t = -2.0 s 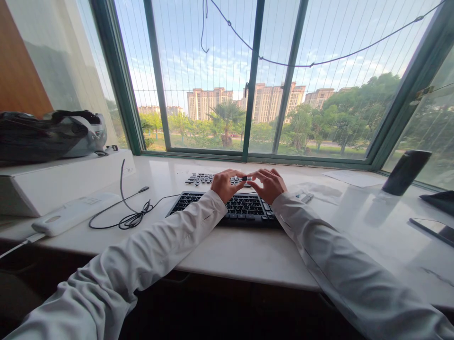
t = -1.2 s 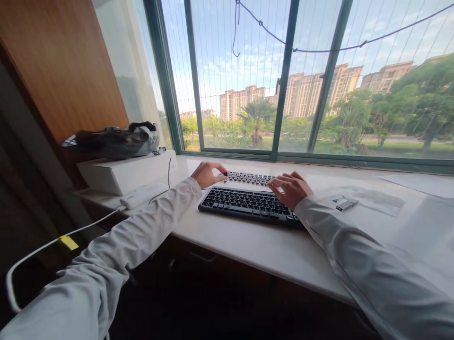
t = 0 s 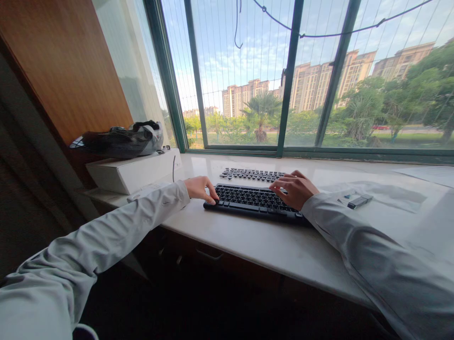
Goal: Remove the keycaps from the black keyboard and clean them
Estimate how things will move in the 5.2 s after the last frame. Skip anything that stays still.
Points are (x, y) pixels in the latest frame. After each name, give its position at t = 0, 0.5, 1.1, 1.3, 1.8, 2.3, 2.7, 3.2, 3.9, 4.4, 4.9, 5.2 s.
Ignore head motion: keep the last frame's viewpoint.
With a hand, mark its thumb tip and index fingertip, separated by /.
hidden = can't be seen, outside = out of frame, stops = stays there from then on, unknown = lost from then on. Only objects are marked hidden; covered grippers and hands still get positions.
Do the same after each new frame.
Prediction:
white cleaning wipe: hidden hidden hidden hidden hidden hidden (295, 173) (285, 178) (280, 192) (277, 195) stops
black keycap: hidden hidden hidden hidden hidden hidden (284, 164) (277, 170) (276, 178) stops
left hand: (215, 204)/(218, 200) (210, 202)/(219, 200) (214, 205)/(219, 203) (217, 193)/(218, 195) (230, 179)/(232, 178) (236, 176)/(236, 175) (286, 168)/(289, 161) (280, 174)/(281, 168) (280, 179)/(284, 158) (280, 183)/(282, 163) (281, 183)/(280, 166) (281, 183)/(280, 168)
right hand: (273, 188)/(271, 190) (272, 189)/(272, 191) (273, 189)/(272, 191) (281, 181)/(281, 183) (312, 189)/(318, 188) (311, 178)/(312, 178) (302, 165)/(301, 169) (282, 170)/(277, 170) (279, 177)/(277, 183) (276, 178)/(278, 188) stops

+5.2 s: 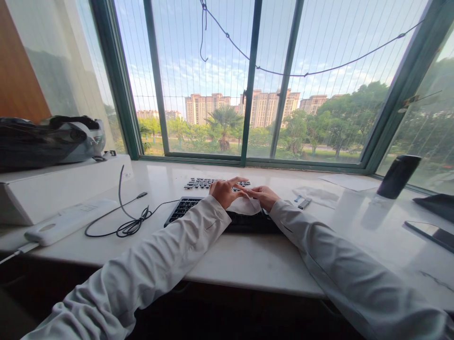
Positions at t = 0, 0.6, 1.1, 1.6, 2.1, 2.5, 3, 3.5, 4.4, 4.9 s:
right hand: (245, 191)/(244, 197) (252, 182)/(250, 186) (247, 187)/(246, 189) (250, 183)/(250, 184) (247, 188)/(247, 186) (248, 187)/(248, 191) (247, 188)/(245, 191) (247, 190)/(247, 195) (251, 186)/(247, 188) (244, 188)/(245, 190)

